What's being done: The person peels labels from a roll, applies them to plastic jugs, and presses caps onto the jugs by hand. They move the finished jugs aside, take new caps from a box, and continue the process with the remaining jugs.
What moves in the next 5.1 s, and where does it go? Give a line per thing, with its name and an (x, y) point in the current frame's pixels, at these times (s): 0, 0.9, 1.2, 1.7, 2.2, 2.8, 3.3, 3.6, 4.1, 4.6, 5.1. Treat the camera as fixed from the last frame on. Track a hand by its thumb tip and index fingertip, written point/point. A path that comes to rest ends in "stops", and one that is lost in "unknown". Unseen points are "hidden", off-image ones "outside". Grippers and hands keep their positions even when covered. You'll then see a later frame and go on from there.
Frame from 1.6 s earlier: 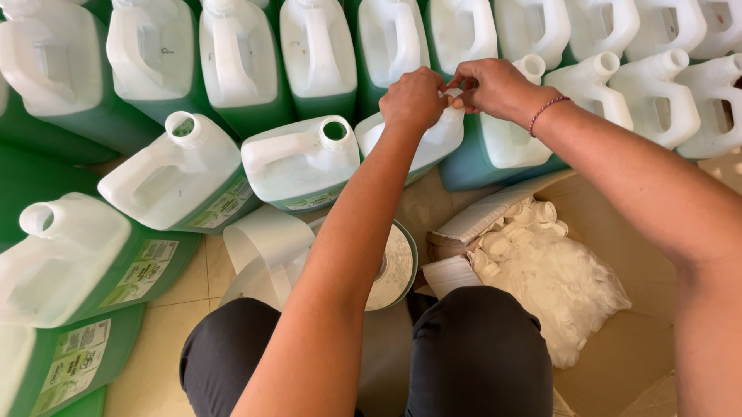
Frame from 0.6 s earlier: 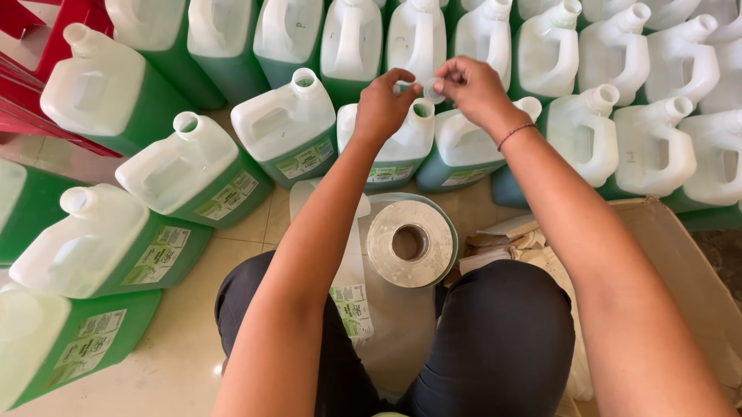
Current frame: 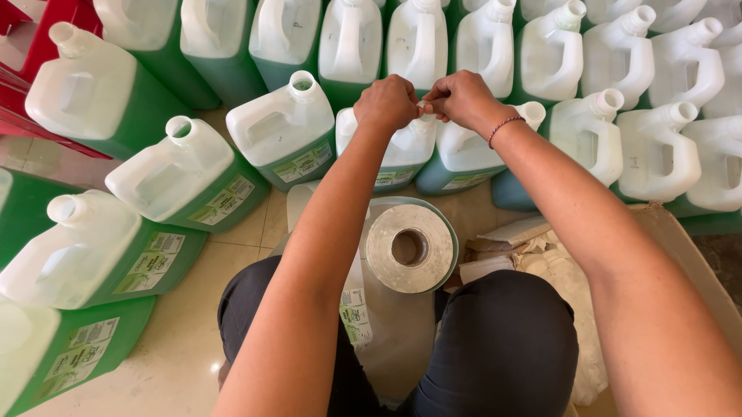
small translucent plug: (424, 108) (427, 108) hidden hidden hidden hidden (430, 125) stops
small translucent plug: hidden hidden hidden (326, 60) (296, 81) (301, 90) (295, 95) stops
small translucent plug: hidden hidden hidden hidden hidden hidden hidden (170, 125) (164, 137) (164, 139) (169, 142)
left hand: (422, 117)/(412, 108) (428, 106)/(416, 92) (404, 107)/(406, 66) (281, 82)/(272, 65) (298, 87)/(287, 86) (299, 85)/(294, 84) (213, 49)/(214, 43) (139, 78)/(145, 79) (163, 147)/(150, 141) (158, 151)/(148, 137) (155, 142)/(153, 137)
right hand: (424, 109)/(429, 107) (433, 99)/(432, 99) (401, 104)/(399, 88) (330, 57)/(329, 48) (301, 82)/(307, 79) (307, 79)/(306, 83) (239, 104)/(232, 88) (164, 121)/(171, 116) (171, 137)/(170, 127) (176, 131)/(174, 129) (175, 133)/(175, 131)

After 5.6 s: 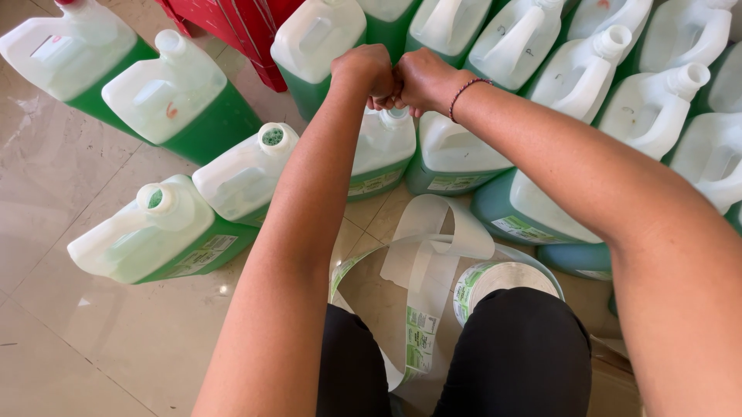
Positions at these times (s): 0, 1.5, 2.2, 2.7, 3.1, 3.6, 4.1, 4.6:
small translucent plug: hidden (282, 119) (281, 120) (281, 122) (285, 125) (246, 128) stops
left hand: (383, 97)/(382, 102) (272, 121)/(269, 109) (274, 122)/(270, 117) (279, 133)/(266, 118) (281, 134)/(267, 118) (359, 119)/(355, 89) (671, 349)/(707, 345) (662, 415)/(665, 404)
right hand: (401, 99)/(401, 105) (282, 120)/(280, 114) (283, 122)/(281, 111) (280, 123)/(279, 117) (281, 125)/(284, 119) (384, 147)/(377, 129) outside (649, 344)/(651, 343)

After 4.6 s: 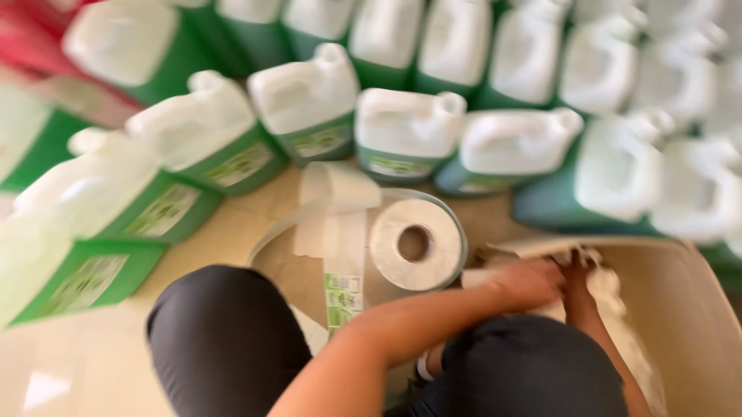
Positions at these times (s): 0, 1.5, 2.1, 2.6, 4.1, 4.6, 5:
handful of white screw caps: hidden (613, 298) (486, 111) (114, 154) (315, 234) (294, 241) (299, 242)
left hand: (551, 298)/(556, 289) (621, 298)/(634, 270) (508, 162)/(497, 64) (138, 159)/(119, 98) (319, 242)/(308, 237) (308, 255)/(308, 245) (296, 259)/(293, 250)
right hand: (552, 243)/(557, 242) (608, 280)/(617, 263) (512, 113)/(512, 63) (114, 81)/(115, 49) (318, 226)/(319, 211) (295, 240)/(290, 237) (298, 236)/(297, 236)

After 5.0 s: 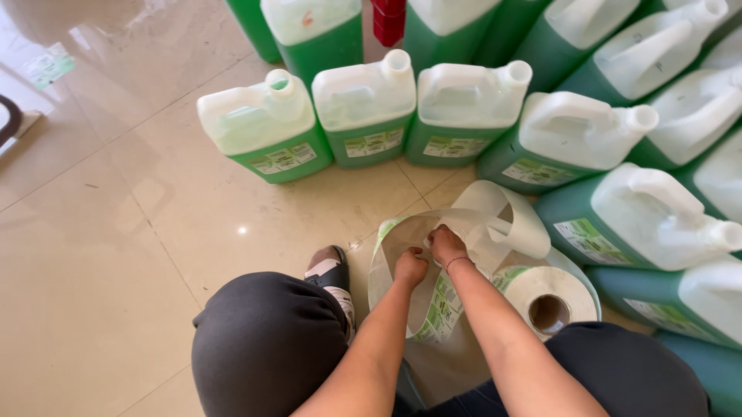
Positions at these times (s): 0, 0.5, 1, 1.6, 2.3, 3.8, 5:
handful of white screw caps: (441, 248) (456, 255) stops
small translucent plug: hidden (415, 128) (249, 63) (255, 77) (258, 91) hidden hidden
left hand: (423, 259)/(420, 248) (415, 125)/(411, 125) (250, 66)/(242, 59) (250, 78)/(245, 70) (253, 73)/(252, 78) (265, 75)/(255, 68) (273, 86)/(258, 72)
right hand: (434, 239)/(429, 238) (421, 126)/(421, 118) (261, 64)/(257, 53) (260, 67)/(262, 66) (269, 73)/(266, 79) (266, 71)/(272, 69) (269, 85)/(285, 91)

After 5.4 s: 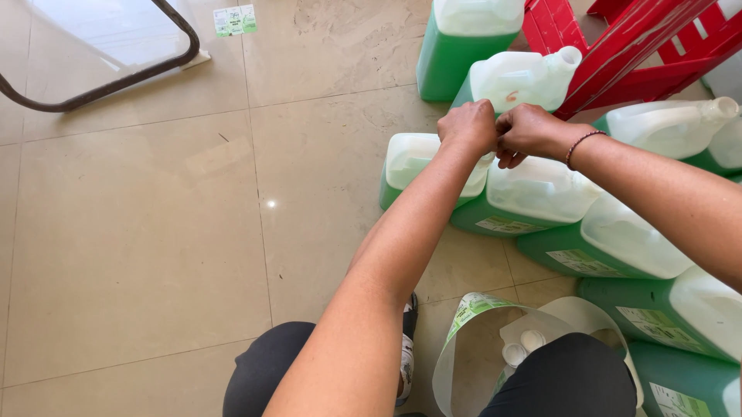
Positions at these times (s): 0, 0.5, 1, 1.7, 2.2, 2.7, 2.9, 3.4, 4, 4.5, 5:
white screw cap: (532, 341) (532, 341) (532, 341) (540, 335) (538, 333) (569, 305) (589, 287) (691, 195) (511, 147) stops
left hand: (489, 144)/(483, 126) (495, 138)/(485, 122) (490, 127)/(491, 121) (472, 141)/(477, 115) (516, 178)/(553, 142) (556, 339)/(566, 317) (593, 324)/(598, 319) (617, 155)/(632, 141) (480, 169)/(479, 138) (470, 175)/(476, 134) (467, 177)/(477, 133)
right hand: (497, 143)/(494, 147) (499, 136)/(493, 135) (501, 131)/(501, 127) (536, 329)/(537, 316) (525, 340)/(531, 321) (555, 321)/(552, 315) (602, 312)/(593, 302) (644, 169)/(634, 142) (490, 154)/(491, 125) (476, 164)/(494, 124) (486, 150)/(499, 127)

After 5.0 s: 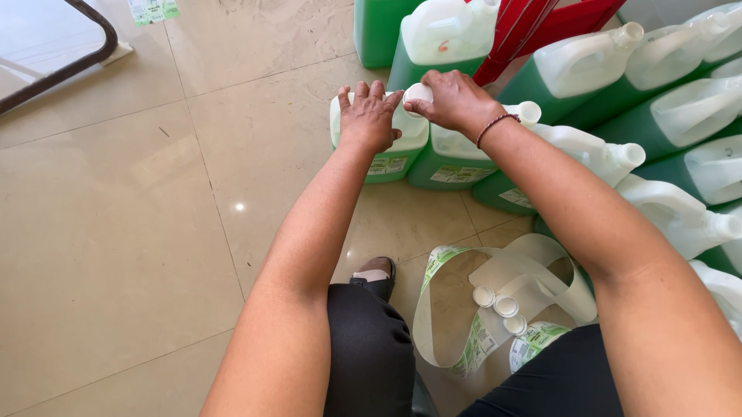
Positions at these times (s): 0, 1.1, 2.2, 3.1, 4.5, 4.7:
white screw cap: (417, 98) (410, 100) (381, 147) (397, 144) (389, 139) (385, 142)
left hand: (396, 138)/(399, 92) (395, 139)/(390, 109) (384, 187)/(362, 142) (405, 137)/(405, 137) (400, 137)/(388, 126) (391, 134)/(388, 126)
right hand: (408, 108)/(419, 84) (391, 102)/(422, 83) (371, 146)/(392, 121) (355, 210)/(384, 190) (404, 190)/(408, 162) (405, 190)/(407, 166)

